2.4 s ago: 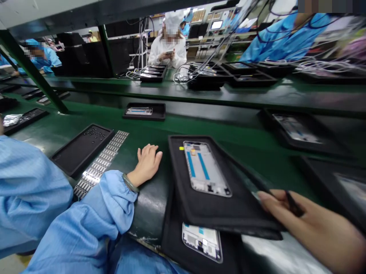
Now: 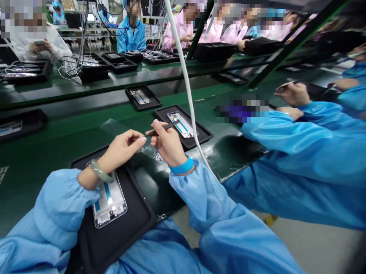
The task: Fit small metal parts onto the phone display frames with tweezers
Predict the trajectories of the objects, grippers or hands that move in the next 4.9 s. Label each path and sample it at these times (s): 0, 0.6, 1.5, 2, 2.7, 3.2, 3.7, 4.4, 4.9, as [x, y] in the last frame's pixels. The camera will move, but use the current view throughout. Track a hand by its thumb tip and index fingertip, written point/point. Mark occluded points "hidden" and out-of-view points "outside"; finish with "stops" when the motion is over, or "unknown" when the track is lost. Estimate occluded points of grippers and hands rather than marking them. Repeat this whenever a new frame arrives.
black tweezers: [162, 128] [116, 142] [109, 152] [109, 145] [104, 152] [104, 152] [107, 143] [99, 153] [99, 153]
small metal part: [144, 136] [103, 162] [95, 173] [90, 159] [89, 167] [89, 167] hidden hidden hidden
left hand: [147, 140]/[145, 141] [110, 165]/[110, 168] [103, 176]/[100, 186] [96, 183]/[93, 173] [94, 183]/[91, 176] [94, 183]/[94, 173] [95, 182]/[96, 171] [96, 182]/[94, 169] [95, 181]/[94, 168]
right hand: [154, 121]/[152, 126] [94, 154]/[104, 151] [88, 164]/[96, 161] [96, 150]/[99, 148] [90, 159]/[97, 157] [91, 160]/[97, 158] [91, 148]/[99, 147] [91, 159]/[92, 158] [90, 159]/[91, 158]

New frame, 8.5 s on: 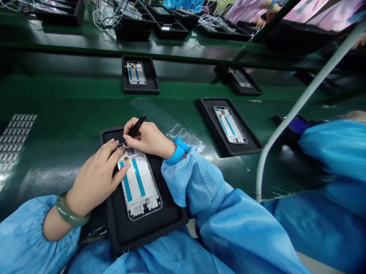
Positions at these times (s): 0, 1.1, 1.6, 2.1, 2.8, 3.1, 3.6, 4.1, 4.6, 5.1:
black tray with phone display frame: [140, 183] [70, 87] [49, 72] stops
black tray with phone display frame: [138, 74] [138, 74] [130, 64] [130, 72] [140, 184] stops
black tweezers: [135, 129] hidden hidden [154, 72] [221, 180] [245, 141] [223, 138] [239, 128] [194, 125] [164, 126]
small metal part: hidden hidden hidden hidden hidden hidden [204, 145] [208, 132] [164, 139] [140, 133]
left hand: [127, 165]/[125, 147] [60, 134]/[48, 117] [116, 162]/[115, 146] [110, 157]/[105, 138] [113, 149]/[104, 131] [183, 165]/[183, 146] [195, 158]/[202, 153] [211, 139]/[202, 140] [162, 143]/[158, 145] [116, 148]/[115, 134]
right hand: [125, 137]/[124, 137] [112, 75]/[120, 80] [141, 83]/[144, 78] [156, 85]/[161, 85] [211, 181]/[204, 180] [235, 135]/[227, 140] [213, 133]/[212, 137] [238, 117]/[221, 118] [172, 131]/[166, 123] [158, 122]/[150, 123]

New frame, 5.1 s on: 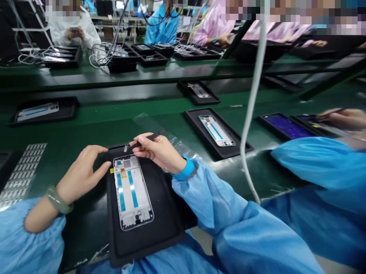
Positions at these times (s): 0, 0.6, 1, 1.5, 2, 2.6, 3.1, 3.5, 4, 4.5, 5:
black tweezers: [145, 141] [142, 143] [140, 146] [136, 154] [135, 154] [139, 147] [137, 152] [137, 151] [138, 154] [135, 153] [137, 147]
small metal part: [126, 148] [122, 151] [121, 157] [119, 158] [118, 158] hidden hidden hidden hidden hidden hidden
left hand: [110, 164]/[109, 152] [113, 170]/[117, 160] [118, 161]/[118, 162] [115, 161]/[113, 154] [116, 162]/[114, 154] [117, 162]/[116, 155] [117, 161]/[117, 157] [118, 162]/[115, 153] [118, 161]/[116, 154] stops
right hand: [138, 138]/[135, 140] [128, 143]/[135, 143] [126, 149]/[132, 147] [127, 158]/[129, 155] [126, 158]/[128, 157] [126, 152]/[131, 149] [126, 158]/[129, 155] [127, 155]/[130, 153] [127, 157]/[129, 155] [126, 157]/[128, 154] [124, 152]/[130, 149]

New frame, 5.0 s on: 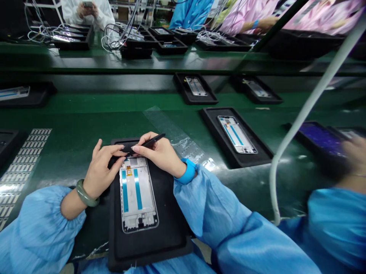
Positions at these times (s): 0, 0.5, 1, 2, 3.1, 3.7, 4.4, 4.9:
black tweezers: [148, 144] [146, 152] [147, 148] [146, 147] [141, 153] [144, 147] [149, 141] [146, 141]
right hand: [133, 148]/[139, 145] [133, 156]/[135, 153] [135, 151]/[138, 149] [134, 150]/[137, 147] [130, 156]/[132, 155] [133, 152]/[136, 148] [134, 145]/[139, 141] [131, 145]/[137, 142]

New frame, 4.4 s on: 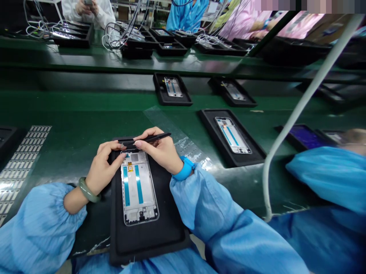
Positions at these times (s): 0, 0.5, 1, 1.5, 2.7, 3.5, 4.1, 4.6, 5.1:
black tweezers: [151, 139] [148, 139] [151, 138] [148, 140] [149, 137] [147, 139] [140, 140] [148, 139] [146, 141]
left hand: [123, 154]/[123, 147] [124, 154]/[123, 149] [125, 164]/[126, 154] [125, 164]/[126, 155] [127, 166]/[131, 156] stops
right hand: [136, 143]/[140, 139] [133, 142]/[139, 140] [135, 140]/[143, 140] [134, 142]/[141, 141] [137, 140]/[140, 139] [136, 142]/[138, 140] [132, 143]/[131, 142] [137, 141]/[140, 139] [135, 143]/[137, 141]

